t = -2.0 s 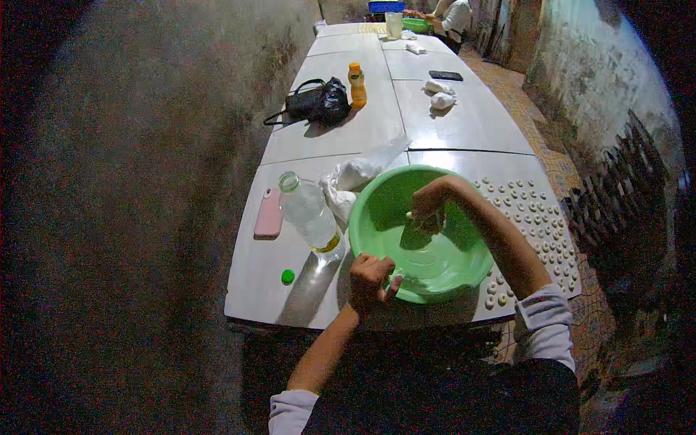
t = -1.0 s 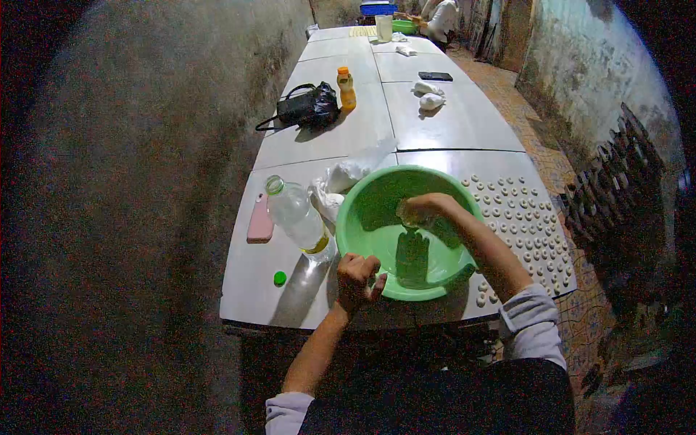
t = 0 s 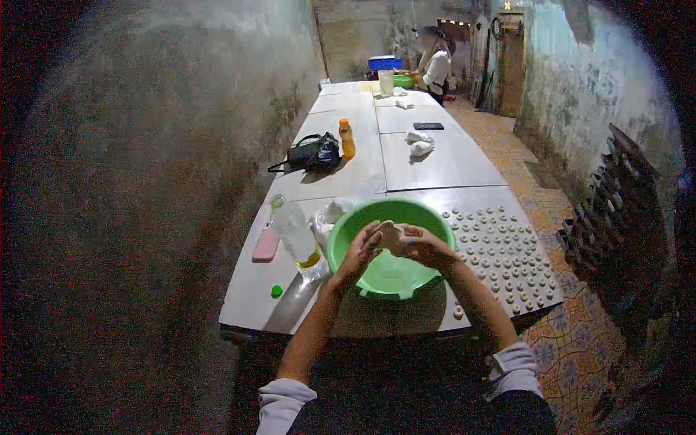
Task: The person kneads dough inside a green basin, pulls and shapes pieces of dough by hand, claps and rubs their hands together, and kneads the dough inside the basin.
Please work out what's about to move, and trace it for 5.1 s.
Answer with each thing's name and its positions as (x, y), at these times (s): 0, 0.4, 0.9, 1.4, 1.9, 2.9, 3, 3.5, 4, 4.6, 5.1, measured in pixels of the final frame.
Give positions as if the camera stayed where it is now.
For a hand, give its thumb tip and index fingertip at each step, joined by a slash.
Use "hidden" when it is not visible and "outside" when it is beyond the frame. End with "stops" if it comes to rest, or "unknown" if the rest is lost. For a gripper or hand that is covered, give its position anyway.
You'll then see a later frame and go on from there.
lump of white dough: (393, 237) (394, 243) (374, 220) (364, 224) (364, 233) (362, 226) (363, 230) (366, 233) (359, 228) (373, 235) (372, 268)
left hand: (378, 229)/(376, 219) (391, 238)/(389, 234) (367, 221)/(375, 223) (372, 225)/(368, 222) (371, 237)/(371, 228) (365, 232)/(366, 226) (360, 233)/(363, 226) (365, 236)/(367, 231) (358, 229)/(362, 226) (371, 237)/(376, 236) (344, 239)/(344, 229)
right hand: (402, 233)/(390, 228) (407, 242)/(403, 234) (385, 230)/(387, 209) (372, 239)/(376, 219) (378, 243)/(377, 226) (378, 246)/(380, 217) (386, 242)/(384, 222) (384, 239)/(383, 230) (416, 220)/(415, 207) (378, 256)/(372, 227) (402, 270)/(392, 263)

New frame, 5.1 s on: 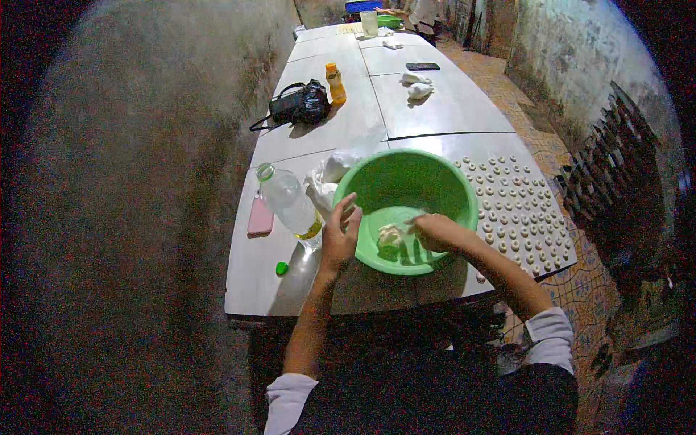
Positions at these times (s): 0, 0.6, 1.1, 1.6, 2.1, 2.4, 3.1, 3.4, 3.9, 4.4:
lump of white dough: (390, 236) (373, 209) (404, 261) (431, 210) (387, 252) (392, 225) (401, 246) (402, 252) stops
left hand: (357, 208)/(353, 194) (362, 242)/(338, 220) (360, 250)/(340, 225) (358, 244)/(331, 218) (356, 244)/(327, 222) (355, 239)/(326, 223) (351, 241)/(327, 216) (341, 236)/(317, 212) (378, 237)/(377, 219) (383, 255)/(381, 251)
right hand: (421, 234)/(409, 226) (375, 212)/(371, 207) (412, 264)/(414, 263) (427, 208)/(429, 202) (387, 246)/(385, 240) (400, 224)/(391, 212) (388, 239)/(391, 238) (386, 206)/(395, 208) (397, 217)/(402, 217) (390, 233)/(397, 234)

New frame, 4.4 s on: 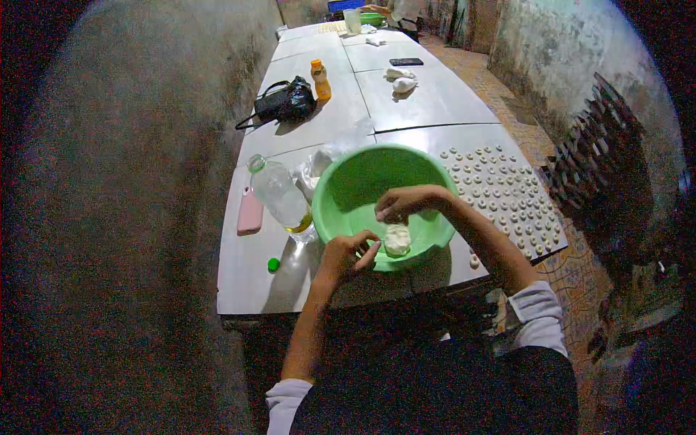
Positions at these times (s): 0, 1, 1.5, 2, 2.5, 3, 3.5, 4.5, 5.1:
lump of white dough: (397, 239) (397, 244) (396, 251) (397, 250) (394, 242) (396, 245) (374, 198) stops
right hand: (382, 221)/(390, 223) (395, 235)/(394, 234) (397, 251)/(401, 248) (392, 251)/(389, 250) (387, 239)/(390, 233) (394, 239)/(395, 227) (399, 192)/(395, 183) (362, 189)/(372, 190) (372, 185)/(366, 177)

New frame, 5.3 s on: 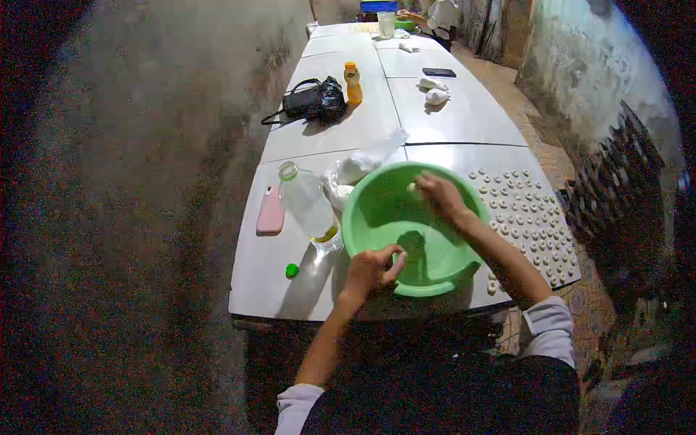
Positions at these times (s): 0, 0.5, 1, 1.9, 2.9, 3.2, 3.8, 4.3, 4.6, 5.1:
lump of white dough: (416, 189) (424, 229) (428, 230) (429, 231) (436, 240) stops
left hand: (402, 254)/(397, 252) (403, 253)/(398, 252) (405, 256)/(399, 254) (405, 256)/(399, 254) (418, 228)/(406, 202) (435, 226)/(431, 210) (420, 233)/(416, 223) (401, 215)/(412, 216) (382, 209)/(410, 216) (389, 212)/(395, 213)
right hand: (418, 192)/(416, 182) (417, 249)/(415, 223) (434, 202)/(427, 207) (424, 221)/(428, 225) (475, 186)/(429, 195) (485, 192)/(435, 199) (468, 201)/(428, 209) (450, 222)/(444, 208) (416, 224)/(418, 215) (474, 187)/(444, 205)

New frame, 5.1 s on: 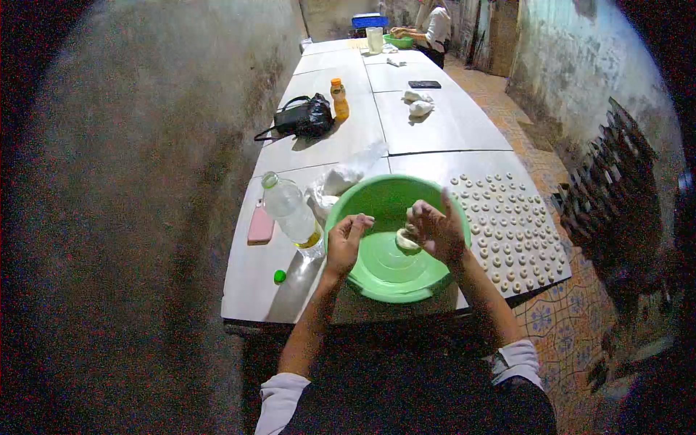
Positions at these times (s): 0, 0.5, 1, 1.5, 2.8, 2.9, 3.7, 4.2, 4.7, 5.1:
left hand: (363, 216)/(369, 217) (392, 229)/(390, 216) (412, 243)/(400, 225) (405, 236)/(401, 232) (405, 246)/(404, 240) (402, 247)/(403, 240) (389, 231)/(389, 226) (401, 241)/(402, 239) (393, 233)/(386, 233) (383, 231)/(383, 228)
right hand: (443, 188)/(413, 205) (457, 195)/(427, 214) (458, 202)/(416, 203) (449, 207)/(408, 205) (450, 208)/(413, 205) (444, 219)/(413, 205) (464, 193)/(424, 193) (456, 189)/(416, 189) (449, 194)/(416, 189) (466, 191)/(430, 187)

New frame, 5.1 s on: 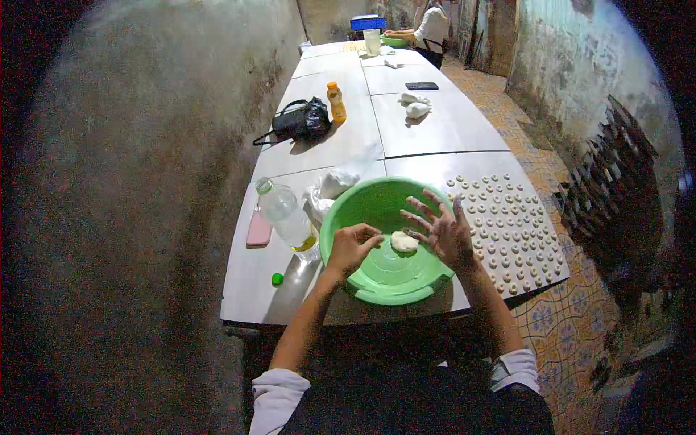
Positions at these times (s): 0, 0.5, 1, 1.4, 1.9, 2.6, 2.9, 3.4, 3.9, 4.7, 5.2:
lump of white dough: (403, 241) (403, 241) (403, 241) (403, 241) (403, 241) (403, 241) (402, 243) (385, 232) (385, 223) (390, 226) (381, 219)
left hand: (378, 234)/(378, 231) (389, 224)/(381, 211) (383, 223)/(383, 219) (385, 226)/(386, 220) (382, 223)/(383, 222) (378, 231)/(376, 216) (382, 248)/(379, 231) (387, 229)/(388, 223) (374, 213)/(385, 219) (379, 223)/(377, 219) (379, 220)/(379, 212)
right hand: (460, 193)/(425, 189) (446, 201)/(406, 203) (435, 203)/(396, 205) (441, 204)/(400, 207) (438, 209)/(400, 213) (406, 220)/(403, 213) (404, 243)/(398, 231) (394, 234)/(391, 219) (392, 224)/(391, 198) (405, 226)/(400, 217) (388, 244)/(381, 229)

